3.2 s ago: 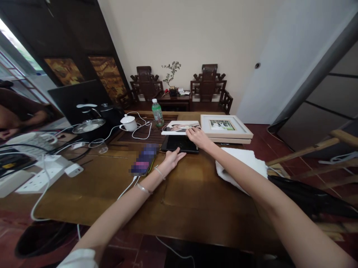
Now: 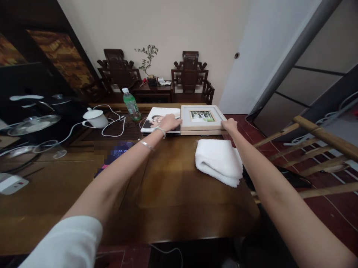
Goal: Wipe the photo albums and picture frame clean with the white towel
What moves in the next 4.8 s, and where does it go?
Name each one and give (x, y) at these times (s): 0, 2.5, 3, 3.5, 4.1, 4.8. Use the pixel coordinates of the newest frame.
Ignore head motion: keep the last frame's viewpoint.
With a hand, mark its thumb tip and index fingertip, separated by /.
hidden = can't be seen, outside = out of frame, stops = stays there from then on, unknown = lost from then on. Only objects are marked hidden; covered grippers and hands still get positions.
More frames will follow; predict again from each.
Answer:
whitewashed picture frame with green garden wedding photo: (202, 117) (147, 168) (162, 170) (187, 172) (190, 161) (188, 158)
folded white towel: (218, 160) (218, 155) (238, 153) (214, 162) (210, 153) (213, 136)
left hand: (182, 121)/(178, 123) (105, 191)/(108, 179) (125, 186)/(128, 177) (159, 177)/(158, 177) (165, 167)/(160, 158) (163, 161)/(171, 153)
right hand: (223, 121)/(225, 120) (200, 166)/(197, 160) (240, 133)/(246, 138) (218, 173)/(204, 174) (211, 169)/(197, 168) (215, 148)/(202, 146)

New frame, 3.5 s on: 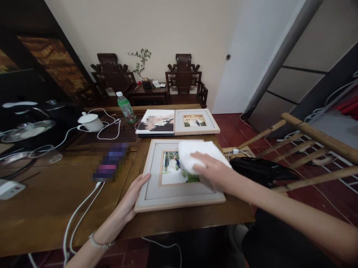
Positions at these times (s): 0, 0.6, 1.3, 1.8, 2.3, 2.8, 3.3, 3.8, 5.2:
whitewashed picture frame with green garden wedding photo: (180, 168) (183, 159) (181, 156) stops
folded white towel: (201, 156) (201, 150) (207, 134) (209, 146) (172, 134) (210, 132) (217, 156) (212, 143) (209, 167)
left hand: (153, 175)/(152, 175) (159, 165)/(155, 157) (158, 161)/(166, 152) stops
right hand: (208, 168)/(195, 169) (204, 165)/(191, 165) (207, 146)/(194, 145) (208, 156)/(195, 155) (167, 145)/(161, 144) (211, 142)/(198, 144) (220, 169)/(202, 169) (213, 156)/(199, 155) (204, 188)/(185, 180)

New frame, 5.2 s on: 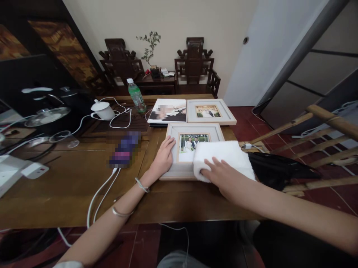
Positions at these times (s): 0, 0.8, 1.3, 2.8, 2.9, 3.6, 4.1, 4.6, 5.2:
folded white towel: (222, 161) (211, 131) (214, 165) (191, 131) (192, 126) (222, 157) (198, 157) (251, 158) (236, 132)
left hand: (170, 150)/(178, 141) (173, 149)/(178, 141) (173, 149)/(178, 141) (174, 144)/(175, 134) (174, 144)/(174, 134) (172, 150)/(178, 142) stops
right hand: (222, 182)/(200, 173) (212, 144)/(196, 140) (214, 188)/(190, 177) (181, 145)/(177, 143) (180, 141)/(177, 139) (209, 179)/(202, 174) (182, 177)/(181, 173) (228, 174)/(226, 173) (222, 146)/(220, 146)

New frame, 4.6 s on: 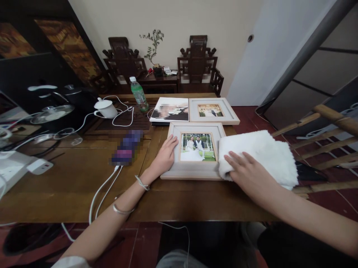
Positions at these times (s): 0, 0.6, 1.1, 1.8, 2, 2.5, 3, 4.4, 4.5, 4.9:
folded white towel: (255, 158) (239, 131) (240, 152) (194, 120) (212, 119) (244, 149) (227, 136) (211, 130) (212, 138) (215, 169)
right hand: (230, 174)/(228, 173) (224, 146)/(222, 146) (228, 167)/(221, 166) (187, 132)/(184, 132) (206, 131)/(202, 133) (235, 165)/(227, 165) (221, 148)/(211, 146) (212, 144)/(198, 141) (212, 154)/(198, 149) (218, 191)/(195, 182)

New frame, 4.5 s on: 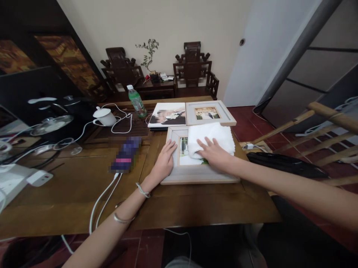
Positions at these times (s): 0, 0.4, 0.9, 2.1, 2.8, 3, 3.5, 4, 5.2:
folded white towel: (210, 141) (215, 171) (208, 128) (192, 140) (215, 160) (198, 160) (253, 158) (231, 123) (188, 124)
left hand: (171, 155)/(179, 145) (174, 153)/(179, 144) (176, 153)/(179, 144) (174, 149)/(173, 138) (172, 154)/(178, 144) stops
right hand: (211, 156)/(197, 152) (218, 194)/(195, 186) (207, 143)/(194, 140) (183, 158)/(179, 155) (204, 184)/(196, 179) (188, 185)/(184, 179) (235, 176)/(232, 177) (222, 137)/(219, 137) (181, 138)/(179, 138)

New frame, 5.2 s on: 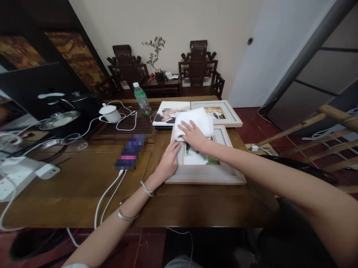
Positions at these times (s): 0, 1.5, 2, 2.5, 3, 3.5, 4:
folded white towel: (194, 124) (218, 125) (224, 153) (219, 147) (217, 145) (208, 157) (206, 139)
right hand: (186, 138)/(183, 137) (219, 139)/(205, 136) (222, 171)/(209, 166) (220, 163)/(200, 156) (216, 161)/(200, 157) (208, 176)/(191, 170) (203, 154)/(191, 150)

